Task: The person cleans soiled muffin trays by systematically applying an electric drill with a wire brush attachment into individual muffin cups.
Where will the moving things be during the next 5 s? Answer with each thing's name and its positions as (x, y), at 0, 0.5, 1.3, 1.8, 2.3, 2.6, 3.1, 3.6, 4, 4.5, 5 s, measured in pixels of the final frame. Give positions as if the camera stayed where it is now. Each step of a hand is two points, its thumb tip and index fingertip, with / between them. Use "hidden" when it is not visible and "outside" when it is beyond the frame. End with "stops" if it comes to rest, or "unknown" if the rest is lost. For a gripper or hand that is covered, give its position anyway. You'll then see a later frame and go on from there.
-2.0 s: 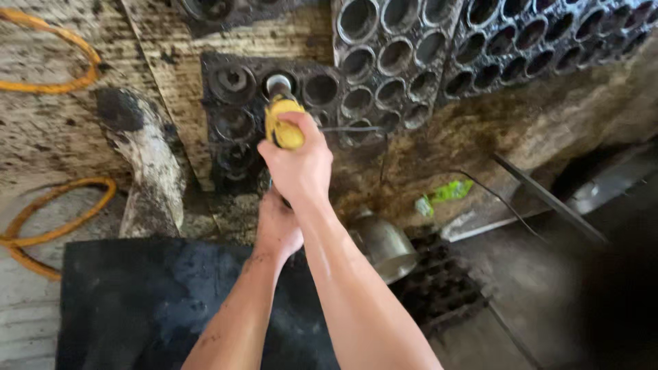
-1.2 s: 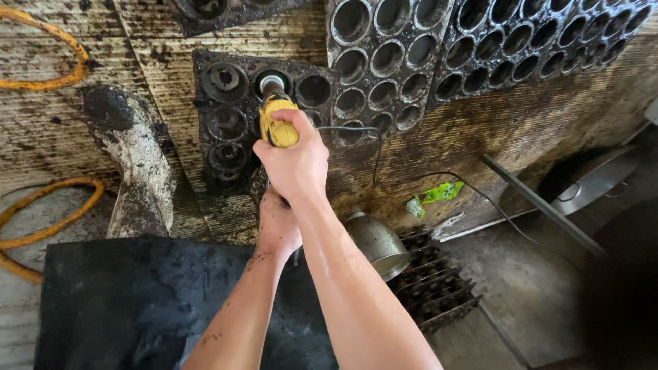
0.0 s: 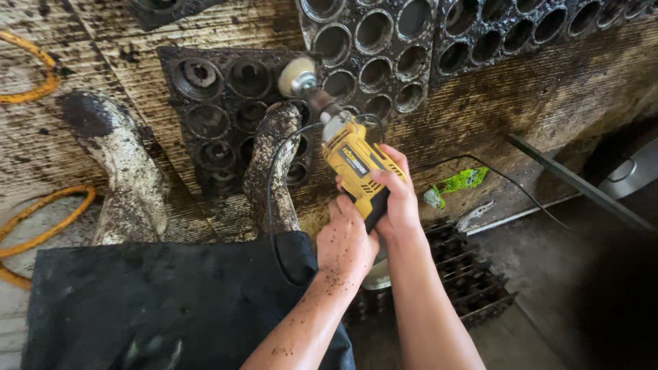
yellow electric drill with wire brush: (351, 157) (341, 150) (333, 182) (285, 172) (275, 167) (261, 150) (253, 149) (240, 131) (238, 124) (354, 189) (326, 170)
left hand: (372, 230)/(344, 202) (358, 222)/(338, 199) (342, 265)/(318, 218) (284, 244)/(272, 223) (274, 244)/(252, 191) (255, 226)/(241, 199) (244, 233)/(230, 200) (241, 215)/(228, 187) (273, 212)/(249, 171) (350, 271)/(331, 233) (320, 235)/(305, 203)
right hand: (376, 175)/(381, 147) (360, 163)/(368, 139) (358, 204)/(372, 170) (307, 200)/(316, 164) (292, 190)/(309, 163) (265, 169)/(291, 144) (254, 171)/(283, 148) (221, 141)/(254, 117) (214, 142)/(238, 106) (370, 215)/(386, 185) (347, 189)/(354, 164)

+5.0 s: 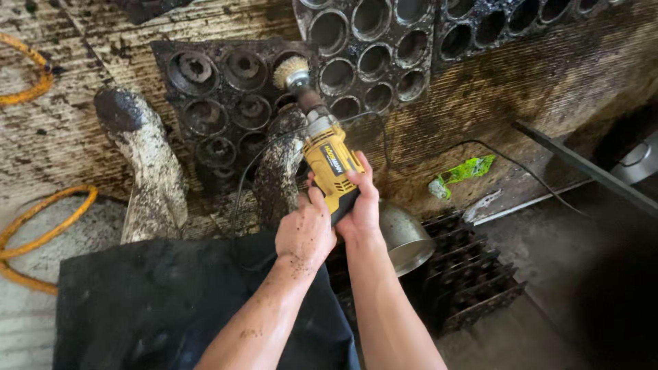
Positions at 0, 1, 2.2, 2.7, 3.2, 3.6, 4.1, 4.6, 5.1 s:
yellow electric drill with wire brush: (329, 156) (291, 97) (312, 117) (307, 110) (293, 107) (284, 98) (272, 97) (277, 97) (318, 143)
left hand: (325, 221)/(309, 190) (341, 167)/(318, 146) (351, 189)/(324, 171) (355, 189)/(319, 157) (345, 177)/(322, 155) (321, 168)/(317, 152) (340, 169)/(324, 154) (337, 162)/(325, 147) (364, 243)/(334, 207)
right hand: (350, 173)/(357, 150) (272, 119)/(289, 89) (301, 131)/(313, 103) (287, 119)/(301, 91) (283, 134)/(300, 103) (263, 125)/(276, 94) (255, 122)/(263, 91) (258, 122)/(268, 90) (311, 174)/(323, 144)

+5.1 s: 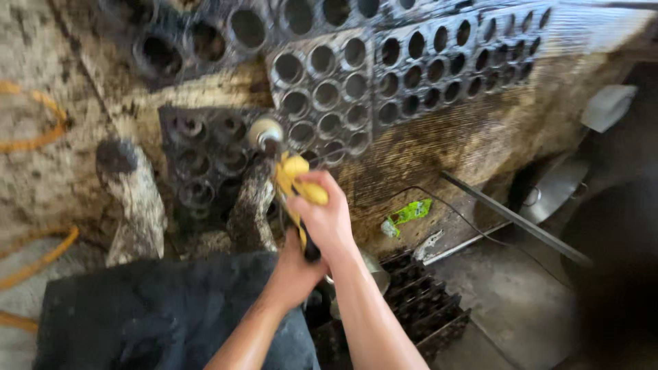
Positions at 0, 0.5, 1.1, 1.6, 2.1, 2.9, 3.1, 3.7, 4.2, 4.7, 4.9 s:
yellow electric drill with wire brush: (294, 180) (263, 279) (264, 284) (327, 141) outside outside outside outside outside outside outside
left hand: (329, 257)/(305, 232) (263, 254)/(299, 261) (253, 284)/(306, 285) (319, 100)/(358, 129) outside outside outside outside outside outside/(183, 17) outside
right hand: (291, 199)/(300, 179) (263, 369)/(259, 334) outside/(341, 319) (381, 264)/(393, 142) (252, 24)/outside outside outside outside outside (177, 25)/outside (157, 1)/outside

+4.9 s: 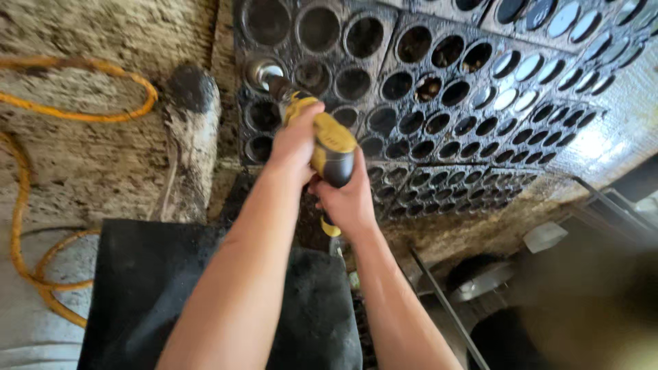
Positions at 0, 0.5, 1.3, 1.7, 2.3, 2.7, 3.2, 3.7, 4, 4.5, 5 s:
yellow electric drill with wire brush: (317, 132) (270, 133) (293, 132) (257, 133) (383, 159) (431, 137) (391, 153) (365, 127) (383, 126) (370, 127) (375, 200)
left hand: (317, 97)/(324, 109) (263, 102)/(280, 106) (293, 113)/(305, 119) (262, 120)/(278, 124) (395, 140)/(355, 157) (440, 118)/(395, 132) (398, 127)/(345, 147) (361, 102)/(367, 104) (370, 100)/(380, 111) (368, 102)/(382, 106) (376, 180)/(366, 188)
right hand: (312, 181)/(338, 138) (276, 189)/(300, 119) (303, 189)/(324, 134) (266, 198)/(290, 134) (381, 216)/(398, 179) (413, 189)/(435, 162) (391, 206)/(397, 171) (364, 176)/(392, 128) (379, 169)/(410, 113) (383, 181)/(401, 128) (382, 252)/(393, 209)

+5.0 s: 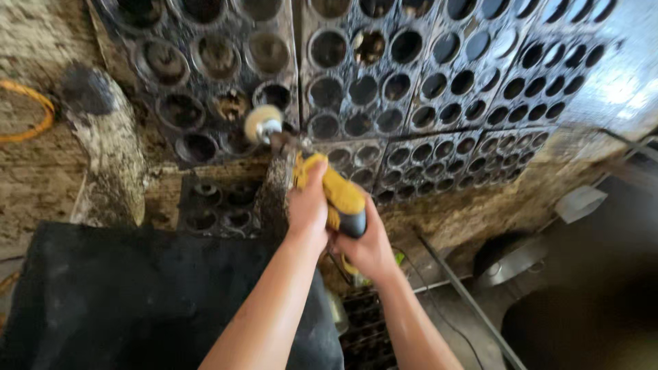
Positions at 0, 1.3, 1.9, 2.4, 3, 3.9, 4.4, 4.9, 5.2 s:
yellow electric drill with wire brush: (325, 183) (332, 125) (303, 159) (308, 163) (252, 159) (220, 147) (257, 193) (260, 184) (274, 191)
left hand: (318, 159)/(321, 172) (324, 99)/(337, 110) (287, 137)/(314, 140) (292, 135)/(313, 137) (245, 134)/(254, 137) (206, 120)/(227, 123) (252, 176)/(260, 172) (249, 161)/(247, 167) (267, 172)/(265, 176)
right hand: (337, 240)/(346, 190) (342, 170)/(351, 124) (322, 208)/(327, 150) (326, 212)/(338, 155) (271, 213)/(276, 162) (242, 194)/(243, 133) (279, 245)/(280, 185) (274, 228)/(277, 178) (293, 250)/(295, 189)

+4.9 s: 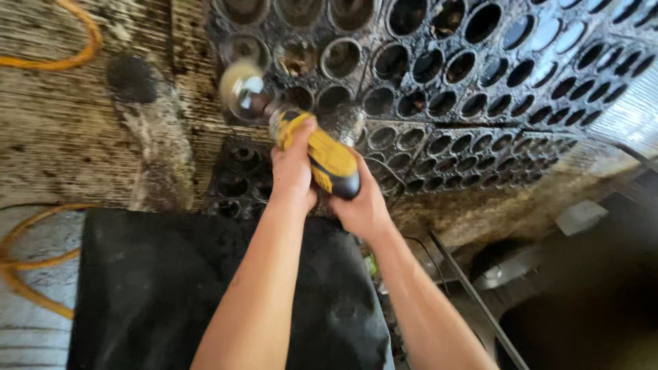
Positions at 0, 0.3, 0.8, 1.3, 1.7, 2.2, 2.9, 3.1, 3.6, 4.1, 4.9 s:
yellow electric drill with wire brush: (314, 149) (335, 156) (352, 119) (319, 175) (319, 159) (287, 162) (280, 153) (241, 163) (251, 155) (252, 154) (340, 173)
left hand: (306, 123)/(295, 132) (333, 134)/(318, 142) (351, 96)/(326, 108) (312, 149)/(303, 159) (309, 136)/(294, 158) (275, 139)/(287, 140) (271, 129)/(286, 132) (237, 143)/(258, 144) (243, 127)/(261, 126) (236, 129)/(258, 123) (333, 151)/(314, 161)
right hand: (328, 197)/(337, 144) (352, 221)/(362, 156) (346, 191)/(367, 145) (335, 229)/(345, 177) (335, 211)/(333, 169) (297, 206)/(316, 155) (291, 196)/(305, 138) (266, 213)/(279, 154) (273, 212)/(289, 151) (279, 211)/(283, 154) (355, 218)/(368, 173)

